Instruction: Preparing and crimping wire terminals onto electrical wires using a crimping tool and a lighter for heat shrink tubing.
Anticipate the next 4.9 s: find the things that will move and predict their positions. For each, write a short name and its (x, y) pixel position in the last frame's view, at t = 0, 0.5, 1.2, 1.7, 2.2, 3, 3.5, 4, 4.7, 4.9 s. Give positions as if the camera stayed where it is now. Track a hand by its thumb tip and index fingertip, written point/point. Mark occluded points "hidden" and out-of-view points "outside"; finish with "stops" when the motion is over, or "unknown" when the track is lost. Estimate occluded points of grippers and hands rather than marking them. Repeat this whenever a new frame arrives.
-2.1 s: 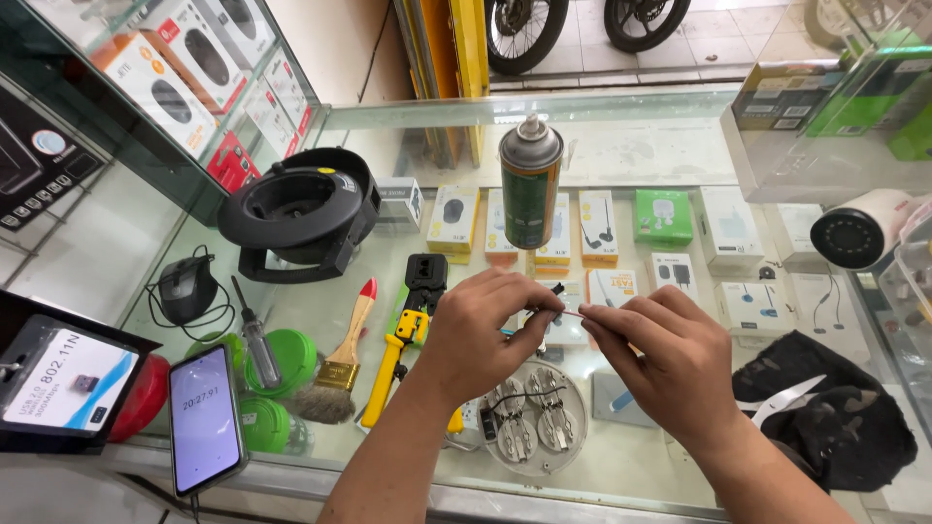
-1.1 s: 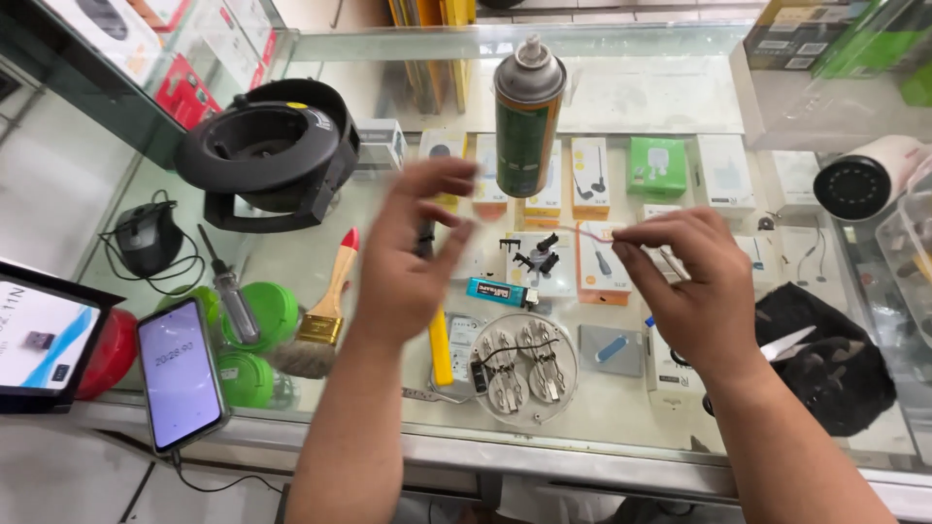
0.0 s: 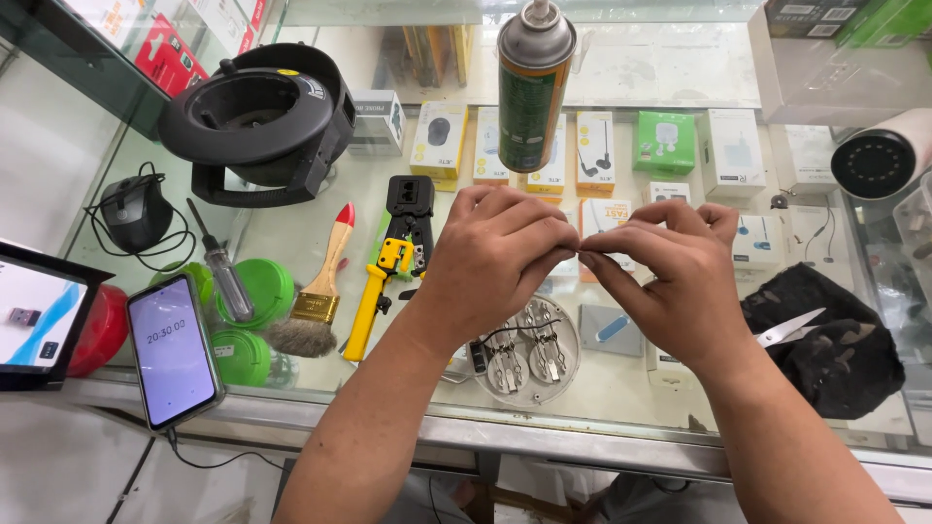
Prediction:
yellow and black crimping tool: (396, 256) (396, 256) (396, 256) (396, 256) (392, 258) (491, 151) (625, 207) (612, 240) (612, 247) (613, 249)
short red wire: (580, 250) (701, 161) (723, 158) (740, 156) (672, 170) (708, 157) hidden hidden (636, 277) (639, 280)
left hand: (573, 243)/(573, 243) (362, 357)/(379, 340) (315, 390)/(316, 369) (449, 325)/(358, 281) (401, 299)/(345, 251) (489, 263)/(445, 124) (559, 262)/(574, 123) (549, 279)/(555, 164) (547, 272)/(570, 195) (551, 270)/(573, 195)
right hand: (592, 247)/(582, 248) (696, 197)/(693, 193) (852, 167)/(824, 151) (756, 155)/(754, 153) (679, 196)/(676, 190) (728, 194)/(683, 191) (692, 187)/(656, 179) (668, 241)/(643, 222) (675, 241)/(641, 265) (678, 247)/(640, 272)

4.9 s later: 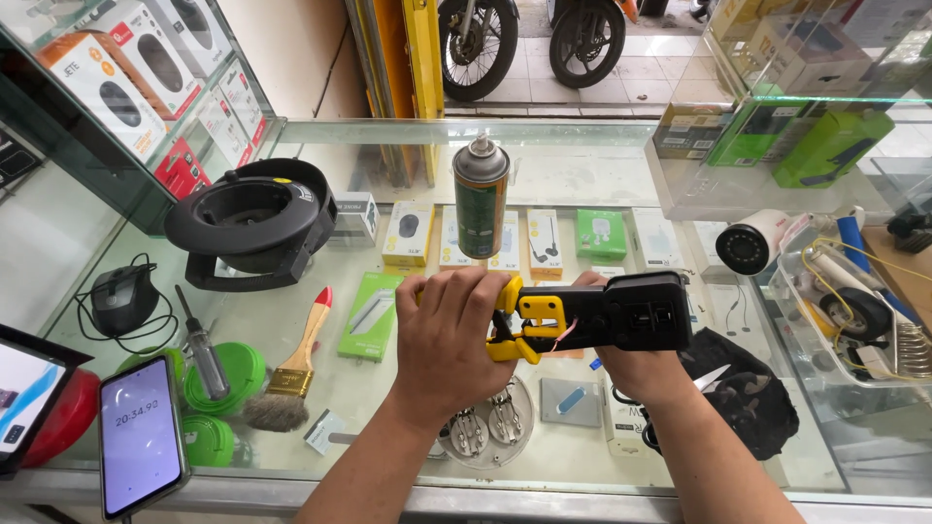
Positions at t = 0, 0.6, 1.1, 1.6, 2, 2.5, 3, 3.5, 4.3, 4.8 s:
yellow and black crimping tool: (550, 314) (547, 314) (550, 319) (550, 320) (544, 312) (532, 323) (537, 335) (541, 332) (547, 335) (528, 310)
short red wire: (565, 333) (564, 330) (577, 334) (577, 329) (563, 312) (561, 339) (549, 339) (546, 338) (539, 348) (497, 311)
left hand: (501, 331)/(510, 270) (507, 325)/(508, 276) (499, 325)/(501, 274) (505, 328)/(499, 282) (501, 329)/(495, 278) (492, 309)/(479, 277) (489, 321)/(483, 284) (498, 323)/(486, 289) (498, 328)/(496, 295) (519, 357)/(503, 299)
right hand: (587, 306)/(567, 328) (588, 304)/(577, 330) (591, 308)/(578, 323) (603, 309)/(576, 320) (596, 311)/(573, 317) (574, 331)/(561, 307) (561, 288)/(556, 290) (540, 318)/(547, 302) (554, 347)/(544, 324) (543, 338)/(533, 337)

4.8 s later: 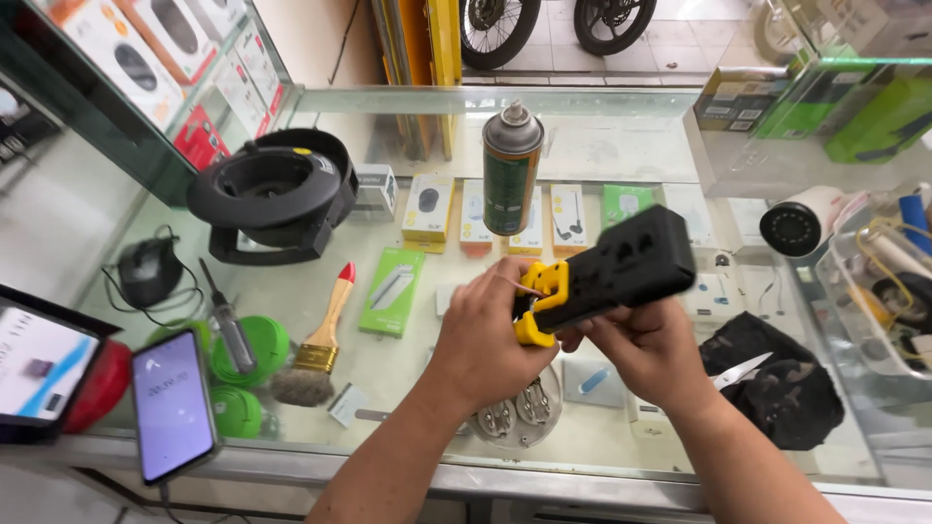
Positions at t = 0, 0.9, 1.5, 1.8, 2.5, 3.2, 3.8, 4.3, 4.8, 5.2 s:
yellow and black crimping tool: (565, 291) (563, 268) (561, 271) (554, 265) (562, 269) (576, 309) (575, 316) (579, 327) (579, 343) (576, 341)
short red wire: (530, 291) (540, 284) (534, 283) (559, 292) (530, 288) (546, 328) (555, 334) (553, 340) (553, 349) (546, 353)
left hand: (553, 340)/(538, 278) (570, 349)/(547, 288) (550, 338)/(546, 280) (545, 334)/(535, 285) (552, 323)/(540, 274) (545, 334)/(525, 279) (520, 323)/(521, 276) (525, 317)/(526, 285) (531, 322)/(528, 294) (522, 312)/(527, 293)
right hand: (579, 320)/(568, 318) (588, 299)/(592, 292) (581, 297)/(582, 297) (572, 300)/(577, 300) (573, 299)/(574, 297) (562, 311)/(561, 328) (584, 326)/(578, 298) (588, 344)/(585, 321) (579, 354)/(593, 335) (598, 342)/(606, 329)

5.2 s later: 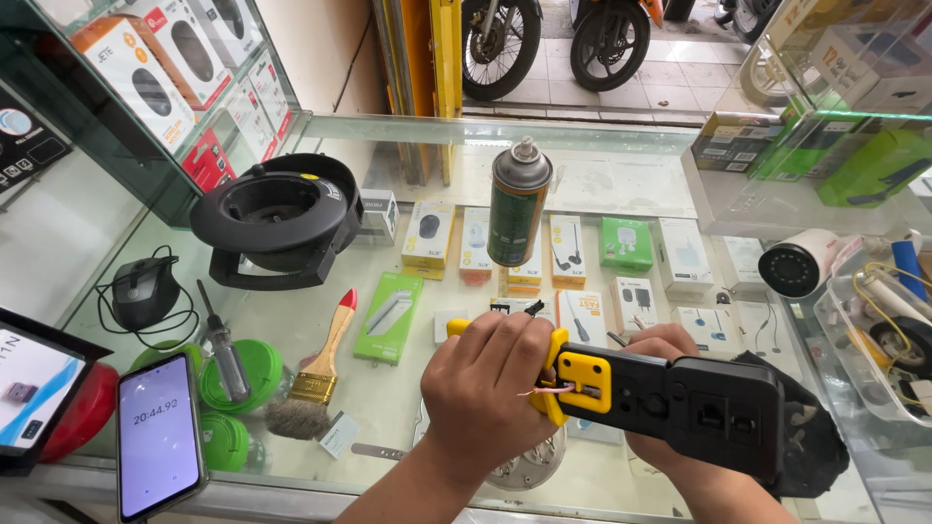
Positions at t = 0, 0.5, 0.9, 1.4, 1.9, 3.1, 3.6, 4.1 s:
yellow and black crimping tool: (594, 384) (591, 378) (577, 369) (580, 354) (576, 362) (573, 346) (571, 356) (581, 355)
short red wire: (555, 390) (603, 395) (601, 384) (585, 364) (592, 366) (576, 351) stops
left hand: (539, 352)/(544, 333) (551, 322)/(544, 333) (523, 319)/(534, 323) (534, 345)/(528, 316) (525, 338)/(530, 310) (527, 331)/(533, 305) (518, 318)/(526, 306) (522, 323)/(534, 282)
right hand: (608, 381)/(616, 368) (604, 383)/(598, 371) (600, 379)/(608, 351) (592, 350)/(597, 350) (588, 357)/(586, 350) (575, 356)/(576, 351) (570, 359)/(578, 351) (576, 361)/(589, 351)

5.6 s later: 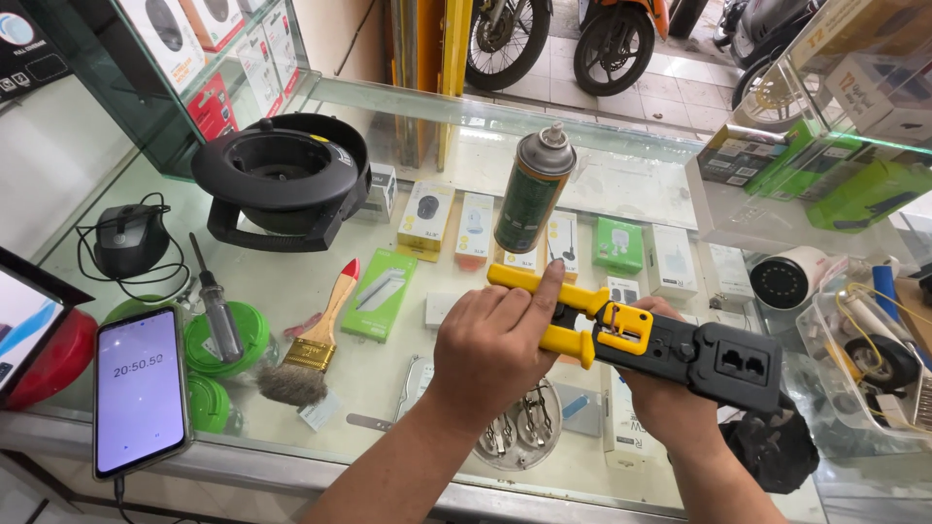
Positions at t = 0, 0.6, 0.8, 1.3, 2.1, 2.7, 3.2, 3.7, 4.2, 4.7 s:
yellow and black crimping tool: (626, 330) (637, 334) (626, 322) (633, 348) (620, 371) (685, 349) (682, 345) (633, 326) (494, 217) (575, 269)
short red wire: (613, 320) (627, 324) (624, 311) (628, 348) (614, 374) (690, 353) (676, 349) (618, 370) (580, 383) (633, 323)
left hand: (543, 305)/(557, 262) (559, 299)/(556, 313) (550, 291)/(564, 263) (557, 310)/(570, 288) (551, 377)/(560, 333) (607, 368)/(588, 319) (598, 356)/(594, 333) (544, 322)/(603, 267) (504, 289)/(499, 223) (573, 331)/(558, 296)
right hand: (612, 345)/(620, 331) (617, 352)/(635, 317) (609, 384)/(623, 287) (596, 396)/(619, 311) (606, 427)/(598, 335) (663, 401)/(683, 311) (655, 401)/(679, 308) (630, 380)/(623, 291) (581, 395)/(577, 381) (647, 317)/(641, 301)

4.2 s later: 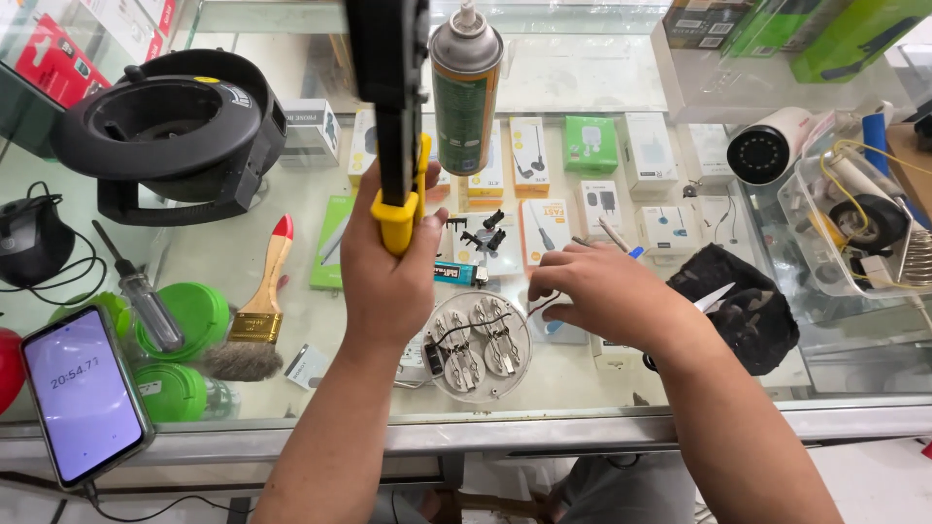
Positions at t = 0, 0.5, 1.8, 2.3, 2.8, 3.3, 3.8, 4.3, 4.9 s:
yellow and black crimping tool: (396, 138) (505, 184) (482, 199) (478, 197) (476, 225) (449, 198) (498, 207) (502, 201) (516, 203)
short red wire: (543, 304) (586, 233) (596, 207) (573, 221) (549, 294) (590, 235) (578, 248) stops
left hand: (429, 223)/(403, 146) (511, 257)/(494, 219) (504, 286)/(519, 236) (514, 273)/(523, 223) (523, 269)/(525, 249) (493, 287)/(518, 204) (512, 299)/(551, 265) (513, 288)/(533, 244) (520, 294)/(544, 241)
right hand: (545, 316)/(540, 302) (599, 224)/(592, 206) (602, 215)/(581, 194) (580, 252)/(579, 161) (562, 305)/(528, 208) (616, 241)/(603, 233) (601, 256)/(618, 250) (592, 257)/(600, 244) (581, 252)/(597, 250)

